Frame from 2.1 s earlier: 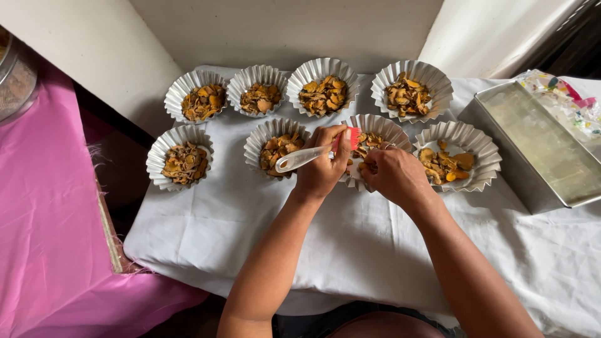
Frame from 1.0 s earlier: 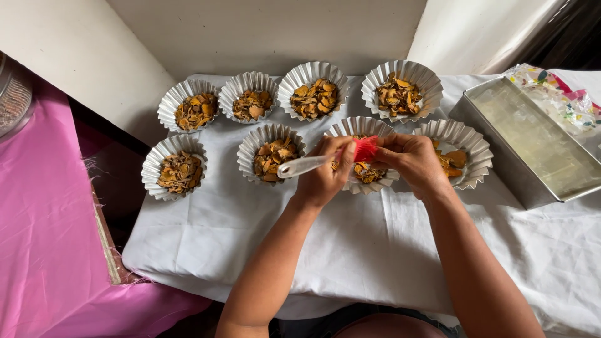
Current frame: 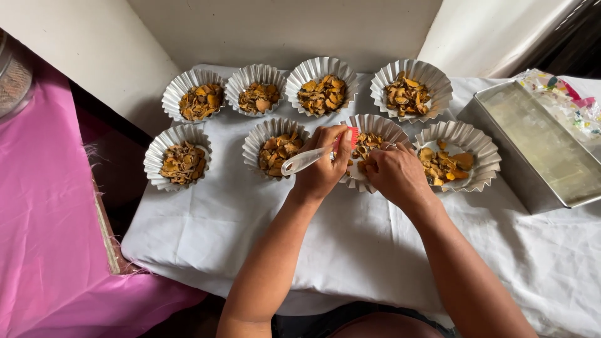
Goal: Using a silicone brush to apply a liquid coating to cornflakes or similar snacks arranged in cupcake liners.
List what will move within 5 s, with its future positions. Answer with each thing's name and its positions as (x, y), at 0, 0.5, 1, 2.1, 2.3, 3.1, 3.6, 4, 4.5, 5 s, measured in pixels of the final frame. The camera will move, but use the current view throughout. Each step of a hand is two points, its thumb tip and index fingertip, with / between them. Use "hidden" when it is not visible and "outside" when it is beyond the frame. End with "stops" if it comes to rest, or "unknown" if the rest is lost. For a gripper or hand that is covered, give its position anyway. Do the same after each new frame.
red silicone brush with clear handle: (321, 151) (319, 153) (319, 149) (308, 151) (310, 151) (298, 149) (300, 153) (312, 148) stops
dried orange-brown slice: hidden (359, 166) (378, 142) hidden hidden hidden hidden hidden hidden hidden
dried orange-brown slice: hidden hidden hidden hidden hidden (373, 137) (369, 138) (435, 152) hidden hidden
left hand: (350, 134)/(347, 128) (350, 135)/(347, 129) (347, 134)/(346, 130) (340, 130)/(338, 123) (341, 131)/(339, 124) (329, 126)/(329, 120) (334, 131)/(335, 125) (344, 137)/(341, 126) stops
right hand: (369, 170)/(370, 167) (364, 166)/(365, 167) (384, 142)/(382, 146) (359, 170)/(364, 165) (363, 167)/(368, 169) (375, 148)/(376, 140) (373, 146)/(376, 138) (451, 155)/(443, 157) (376, 175)/(374, 171) (372, 165)/(376, 165)

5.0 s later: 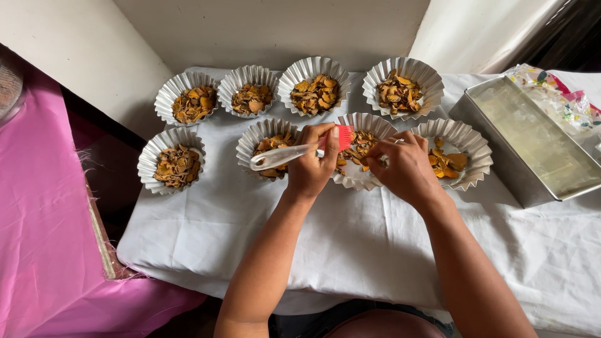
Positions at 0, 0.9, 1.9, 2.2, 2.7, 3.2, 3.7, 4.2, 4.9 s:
dried orange-brown slice: (365, 161) (371, 136) hidden hidden hidden hidden hidden hidden hidden
dried orange-brown slice: hidden hidden hidden (367, 157) (375, 149) (370, 145) (429, 162) hidden hidden
left hand: (335, 132)/(334, 126) (334, 128)/(333, 124) (330, 126)/(328, 122) (332, 138)/(332, 132) (328, 130)/(325, 124) (346, 135)/(343, 129) (324, 129)/(321, 120) (327, 127)/(324, 122) (332, 137)/(331, 130)
right hand: (366, 162)/(370, 162) (373, 137)/(375, 136) (364, 165)/(366, 167) (368, 161)/(369, 164) (376, 152)/(379, 149) (371, 151)/(371, 147) (438, 165)/(441, 168) (372, 169)/(380, 163) (374, 153)/(375, 149)

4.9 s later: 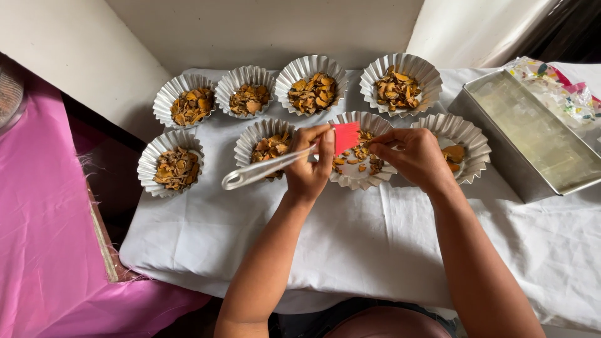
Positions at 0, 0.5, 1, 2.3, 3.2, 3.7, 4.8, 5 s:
red silicone brush with clear handle: (296, 157) (323, 162) (307, 154) (298, 162) (304, 154) (304, 154) (306, 157) (300, 156)
dried orange-brown slice: (367, 146) (368, 144) (418, 145) hidden hidden hidden hidden hidden
dried orange-brown slice: hidden hidden hidden hidden hidden (359, 158) (425, 152) hidden
left hand: (330, 135)/(329, 128) (353, 144)/(351, 138) (336, 137)/(332, 127) (329, 138)/(328, 131) (333, 130)/(330, 125) (335, 132)/(334, 127) (333, 137)/(330, 129) (327, 130)/(325, 125)
right hand: (373, 151)/(374, 147) (364, 142)/(368, 143) (425, 141)/(437, 149) (368, 136)/(366, 132) (385, 151)/(386, 143) (360, 160)/(363, 159) (429, 149)/(432, 147) (363, 163)/(359, 153)

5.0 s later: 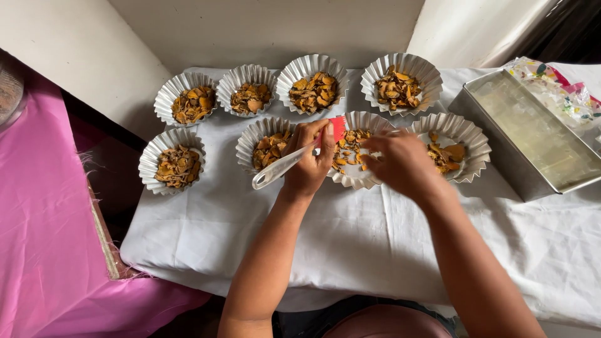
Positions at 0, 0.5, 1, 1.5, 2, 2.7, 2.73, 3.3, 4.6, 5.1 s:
red silicone brush with clear handle: (302, 153) (302, 152) (303, 151) (305, 153) (299, 150) (314, 150) (315, 148) (313, 147) (311, 155) (304, 149)
dried orange-brown slice: hidden hidden hidden hidden (357, 143) (388, 129) (401, 132) hidden hidden hidden
left hand: (330, 127)/(327, 121) (329, 126)/(327, 120) (331, 126)/(330, 120) (333, 126)/(330, 121) (330, 127)/(328, 121) (345, 132)/(342, 128) (344, 133)/(341, 127) (341, 131)/(339, 126) (341, 133)/(341, 128) (333, 126)/(332, 122)
right hand: (364, 161)/(361, 150) (363, 157)/(357, 159) (353, 166)/(357, 160) (352, 174)/(351, 163) (360, 150)/(361, 139) (389, 132)/(398, 118) (400, 135)/(409, 123) (398, 154)/(397, 143) (379, 138)/(379, 136) (393, 136)/(394, 135)

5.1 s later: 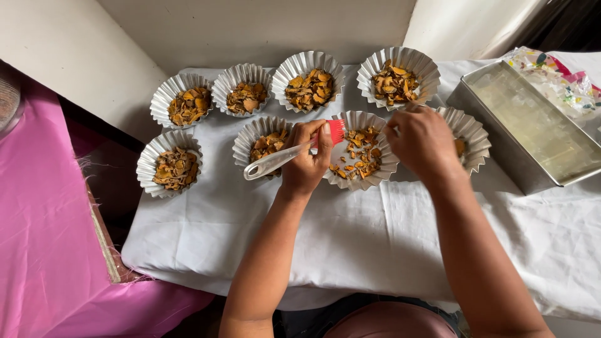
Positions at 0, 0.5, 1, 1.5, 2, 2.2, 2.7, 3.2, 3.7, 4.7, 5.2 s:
red silicone brush with clear handle: (297, 150) (296, 156) (307, 160) (306, 147) (302, 146) (300, 146) (297, 161) (321, 154) (309, 148) (302, 150) (298, 158)
dried orange-brown slice: hidden (365, 136) (362, 138) (436, 160) hidden hidden hidden hidden hidden hidden hidden
dried orange-brown slice: hidden hidden hidden hidden hidden hidden (352, 147) (364, 136) (360, 131) hidden hidden
left hand: (326, 126)/(325, 121) (327, 131)/(327, 126) (337, 138)/(337, 130) (331, 132)/(329, 123) (330, 127)/(327, 123) (326, 125)/(324, 121) (323, 137)/(323, 129) (346, 137)/(345, 133) (331, 127)/(330, 123) (328, 127)/(327, 123) (329, 133)/(328, 125)
right hand: (389, 133)/(390, 132) (376, 143)/(375, 139) (368, 147)/(370, 141) (443, 160)/(452, 161) (389, 152)/(388, 147) (349, 175)/(344, 170) (354, 150)/(354, 146) (362, 133)/(363, 132) (362, 136)/(357, 137) (378, 147)/(378, 143) (373, 147)/(372, 143)

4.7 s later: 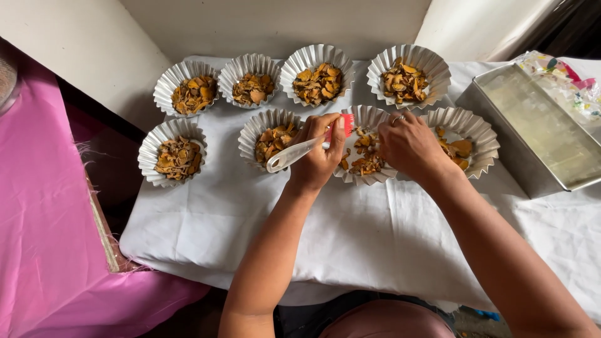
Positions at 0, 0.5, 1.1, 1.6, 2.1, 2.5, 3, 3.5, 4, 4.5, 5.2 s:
red silicone brush with clear handle: (313, 144) (309, 151) (350, 154) (317, 142) (314, 144) (313, 160) (322, 149) (314, 150) (308, 145) stops
dried orange-brown slice: hidden (375, 141) (385, 138) (441, 135) hidden hidden hidden hidden hidden hidden hidden
dried orange-brown slice: hidden hidden hidden hidden hidden (379, 131) (377, 134) (375, 132) (399, 125) hidden hidden
left hand: (341, 122)/(340, 117) (342, 127)/(341, 119) (372, 141)/(370, 138) (342, 126)/(341, 119) (339, 121)/(339, 117) (345, 139)/(345, 130) (351, 131)/(349, 122) (347, 129)/(346, 121) (338, 123)/(336, 115) stops
right hand: (386, 145)/(385, 141) (384, 144)/(383, 140) (385, 141)/(387, 134) (445, 136)/(444, 132) (373, 148)/(376, 149) (379, 132)/(379, 136) (375, 133)/(376, 134) (375, 142)/(380, 100) (401, 134)/(410, 89) (383, 141)/(390, 138) (366, 153)/(370, 153)

